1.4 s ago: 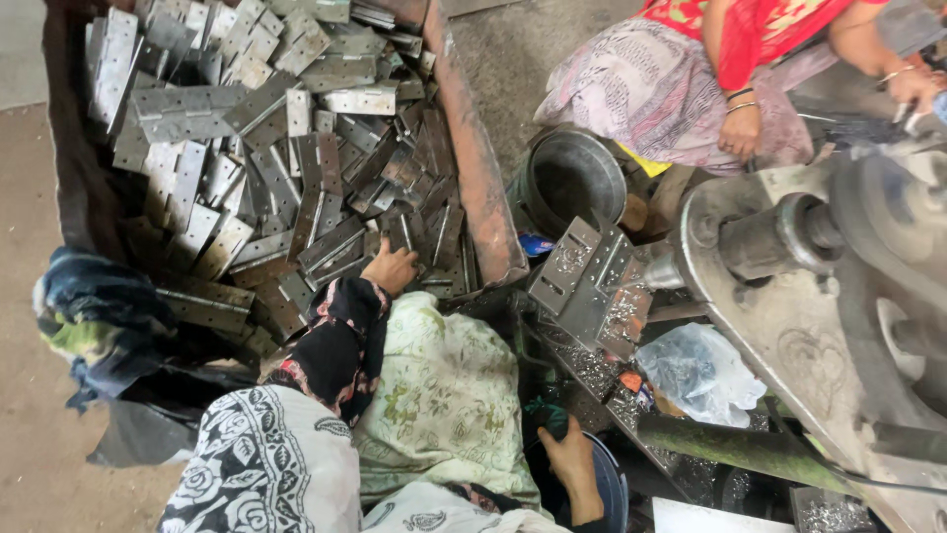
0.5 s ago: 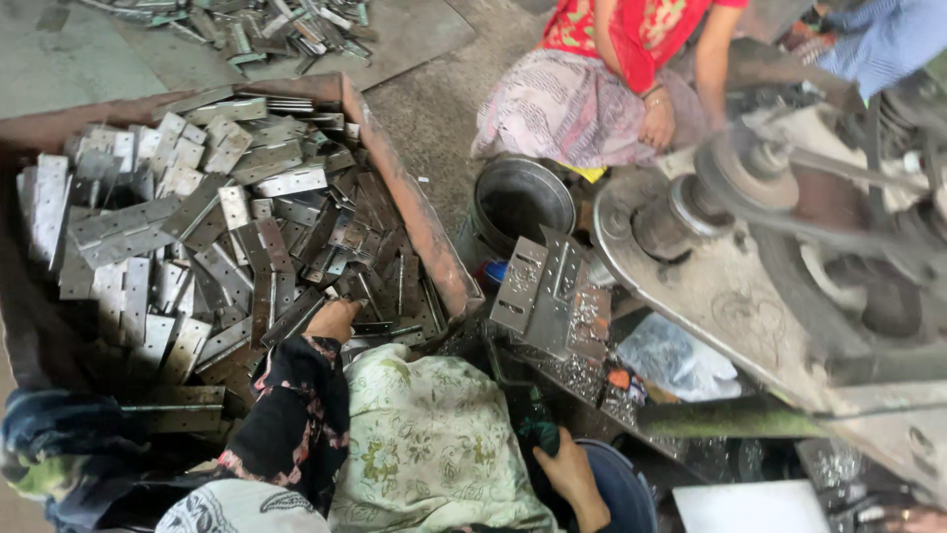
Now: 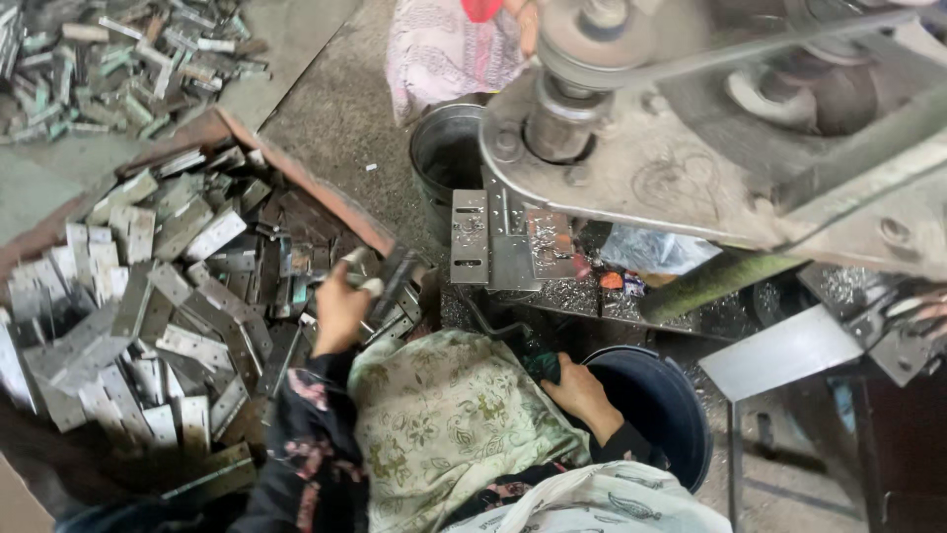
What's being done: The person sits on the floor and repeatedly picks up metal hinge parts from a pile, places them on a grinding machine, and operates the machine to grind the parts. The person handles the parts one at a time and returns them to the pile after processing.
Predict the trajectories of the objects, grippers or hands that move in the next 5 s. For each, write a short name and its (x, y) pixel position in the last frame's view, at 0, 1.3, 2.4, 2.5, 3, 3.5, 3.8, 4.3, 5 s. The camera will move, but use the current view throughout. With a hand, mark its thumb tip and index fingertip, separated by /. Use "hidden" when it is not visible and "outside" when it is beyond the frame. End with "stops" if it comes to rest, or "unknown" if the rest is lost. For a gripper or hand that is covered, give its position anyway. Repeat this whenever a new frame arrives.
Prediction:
steel hinge: (391, 284) (508, 254) (510, 252) (512, 249) (513, 231) (510, 219) (508, 232) (503, 270) (545, 292)
machine lever wrapped in green cloth: (542, 366) (538, 365) (541, 386) (546, 381) (543, 387) (541, 388) (545, 379) (536, 356) (537, 366)
left hand: (370, 289)/(358, 255) (493, 299)/(493, 288) (501, 281)/(496, 265) (503, 275)/(500, 259) (505, 262)/(503, 248) (501, 239)/(498, 224) (497, 247)/(496, 232) (490, 307)/(492, 284) (500, 290)/(509, 274)
right hand: (543, 383)/(560, 360) (537, 387)/(557, 362) (533, 395)/(552, 363) (541, 396)/(561, 366) (535, 396)/(553, 364) (530, 398)/(546, 365) (542, 396)/(560, 369) (532, 376)/(550, 345) (559, 306)/(566, 291)

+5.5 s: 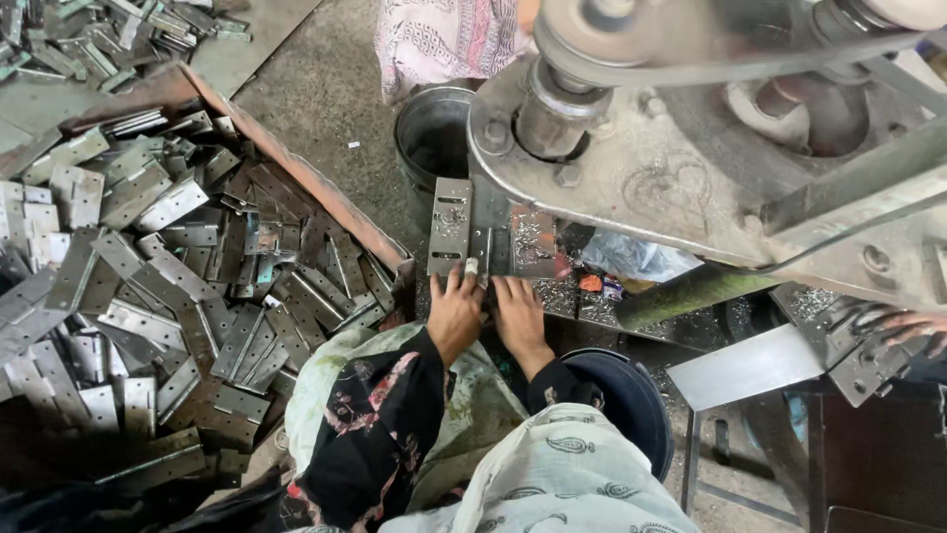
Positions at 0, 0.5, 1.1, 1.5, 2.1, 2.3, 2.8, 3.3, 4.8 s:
steel hinge: (490, 266) (497, 251) (497, 228) (500, 212) (496, 194) (494, 198) (500, 189) stops
steel hinge: (303, 305) (303, 305) (303, 305) (303, 305) (303, 305) (303, 305) (303, 305) (299, 309) (497, 237)
machine lever wrapped in green cloth: (511, 370) (529, 384) (525, 385) (528, 385) (526, 386) (532, 379) (559, 358) (568, 361) (530, 384)
left hand: (481, 314)/(480, 282) (485, 285)/(487, 263) (491, 265)/(484, 256) (497, 249)/(492, 243) (495, 226)/(488, 214) (494, 251)/(490, 235) (325, 311)/(317, 300) (322, 321)/(302, 295) (510, 285)/(520, 265)
right hand: (498, 309)/(495, 276) (528, 406)/(547, 375) (521, 399)/(541, 374) (527, 408)/(548, 386) (519, 401)/(542, 370) (527, 399)/(547, 375) (562, 377)/(582, 356) (571, 382)/(586, 364) (526, 400)/(547, 368)

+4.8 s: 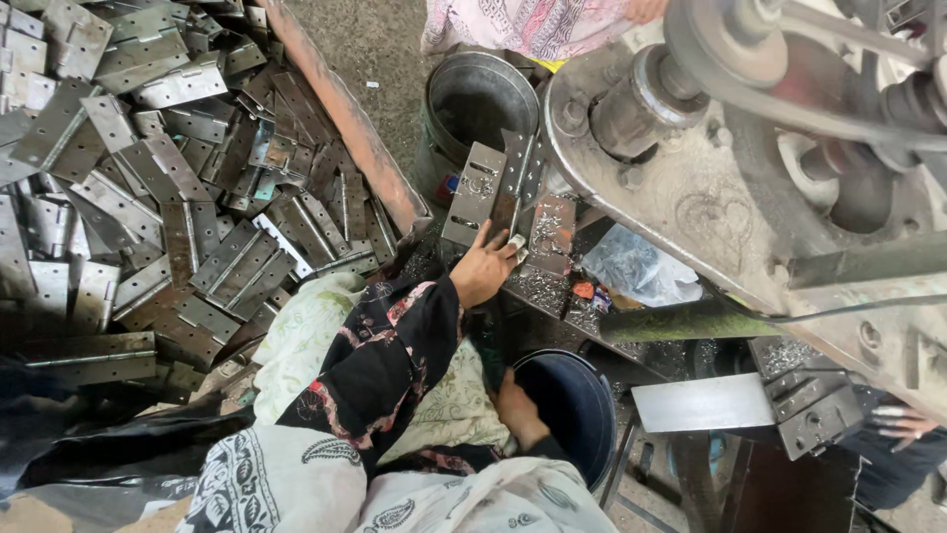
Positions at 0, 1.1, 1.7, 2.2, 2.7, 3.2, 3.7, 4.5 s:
steel hinge: (512, 219) (512, 211) (520, 196) (521, 175) (505, 244) (510, 256) (556, 260) (508, 227)
machine lever wrapped in green cloth: (493, 370) (497, 371) (496, 373) (492, 375) (507, 358) (501, 338) (503, 349) (506, 366)
left hand: (502, 270)/(516, 253) (504, 246)/(496, 235) (505, 235)/(506, 224) (509, 209)/(508, 198) (486, 272)/(486, 250) (498, 266)/(504, 249) (506, 238)/(492, 210) (492, 261)/(490, 250)
right hand: (486, 384)/(513, 358) (489, 383)/(512, 367) (485, 385)/(513, 365) (478, 383)/(509, 360) (502, 374)/(523, 365) (503, 347)/(523, 329) (569, 281)/(584, 271) (497, 378)/(524, 361)

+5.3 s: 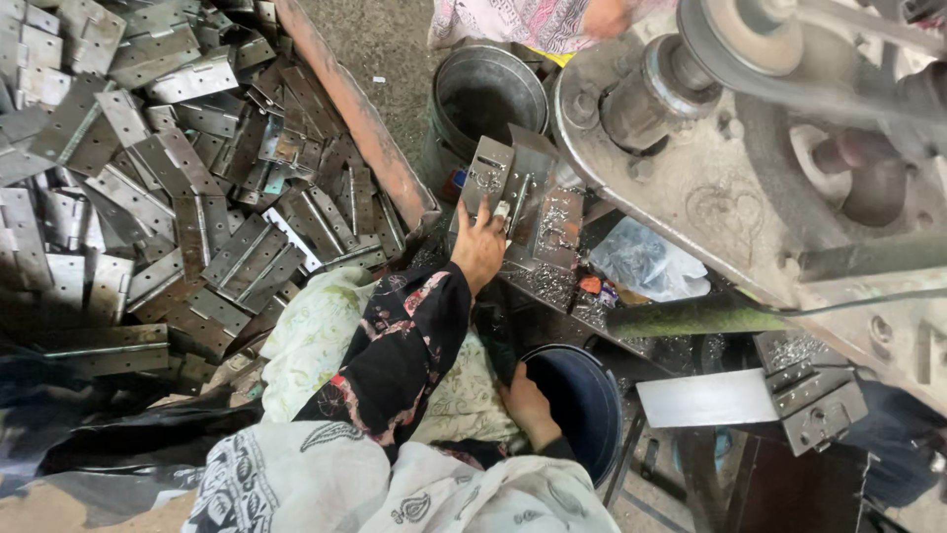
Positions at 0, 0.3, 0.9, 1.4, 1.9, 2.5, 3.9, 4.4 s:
steel hinge: (516, 207) (528, 186) (530, 165) (528, 166) (528, 166) (528, 166) (528, 166) hidden
steel hinge: (240, 252) (240, 252) (240, 252) (240, 252) (210, 235) (451, 204) (516, 211) (521, 199)
machine lever wrapped in green cloth: (505, 366) (505, 365) (499, 364) (522, 350) (526, 350) (513, 350) (517, 354) (512, 360)
left hand: (506, 242)/(501, 225) (521, 222)/(514, 210) (512, 207)/(507, 196) (433, 212)/(427, 193) (268, 250)/(267, 233) (433, 215)/(436, 176) (507, 252)/(505, 233) (509, 231)/(510, 214)
right hand: (497, 379)/(523, 363) (499, 380)/(523, 364) (488, 376)/(514, 352) (527, 362)/(549, 346) (535, 362)/(555, 348) (512, 365)/(532, 351) (515, 373)/(534, 364) (508, 381)/(531, 367)

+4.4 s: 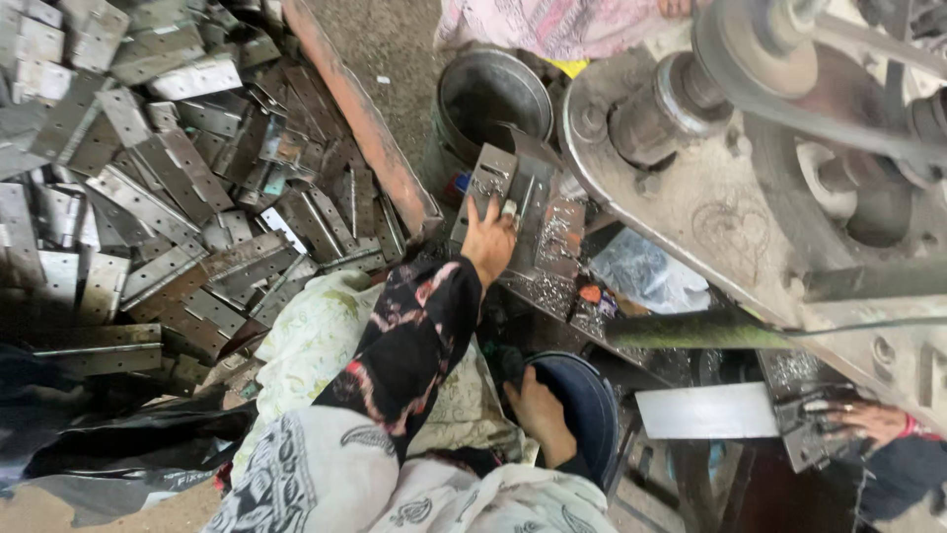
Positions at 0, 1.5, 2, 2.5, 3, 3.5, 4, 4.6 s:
steel hinge: (524, 206) (509, 242) (524, 255) (556, 261) (514, 240) (516, 230) (521, 212) (532, 188)
left hand: (511, 236)/(511, 219) (481, 280)/(487, 257) (504, 263)/(512, 245) (511, 247)/(504, 210) (491, 267)/(495, 250) (498, 263)/(497, 243) (501, 245)/(497, 231) (519, 231)/(514, 220)
right hand: (505, 387)/(528, 373) (501, 371)/(523, 362) (513, 344)/(530, 331) (568, 284)/(583, 276) (502, 301)/(519, 267) (482, 369)/(511, 354) (485, 382)/(512, 353) (496, 386)/(523, 361)

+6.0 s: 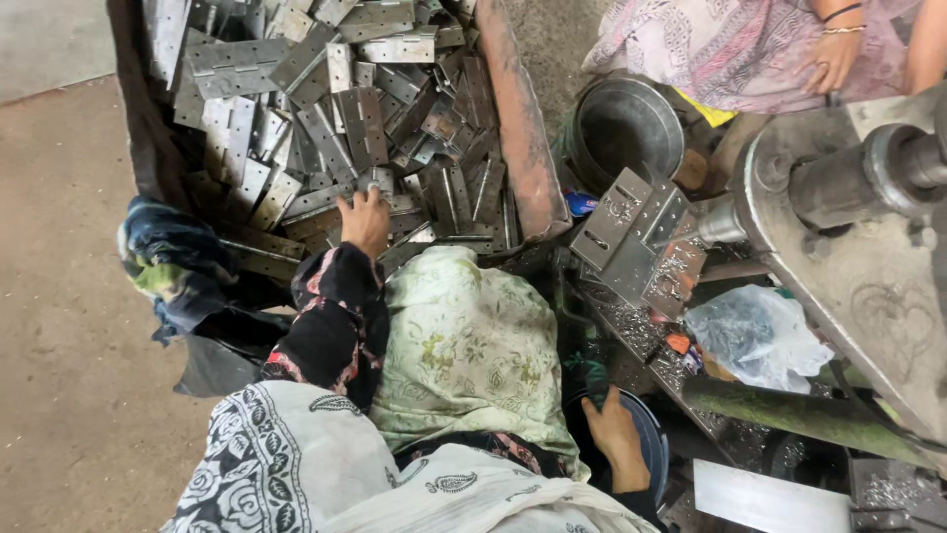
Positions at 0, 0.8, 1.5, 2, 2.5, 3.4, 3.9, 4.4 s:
steel hinge: (360, 192) (559, 227) (624, 268) (634, 249) (641, 241) (661, 213) (648, 231) (619, 267)
machine lever wrapped in green cloth: (592, 381) (583, 376) (584, 380) (566, 387) (566, 388) (569, 389) (582, 380) (583, 371)
left hand: (383, 215)/(385, 199) (528, 216)/(533, 178) (576, 290)/(587, 273) (589, 289)/(592, 272) (606, 272)/(603, 256) (621, 243)/(619, 229) (606, 262)/(602, 248) (565, 291)/(574, 274)
right hand: (585, 400)/(610, 386) (563, 391)/(587, 382) (559, 396)/(581, 392) (543, 391)/(567, 390) (542, 387)/(568, 383) (541, 396)/(574, 389) (559, 395)/(579, 391) (553, 382)/(574, 377)

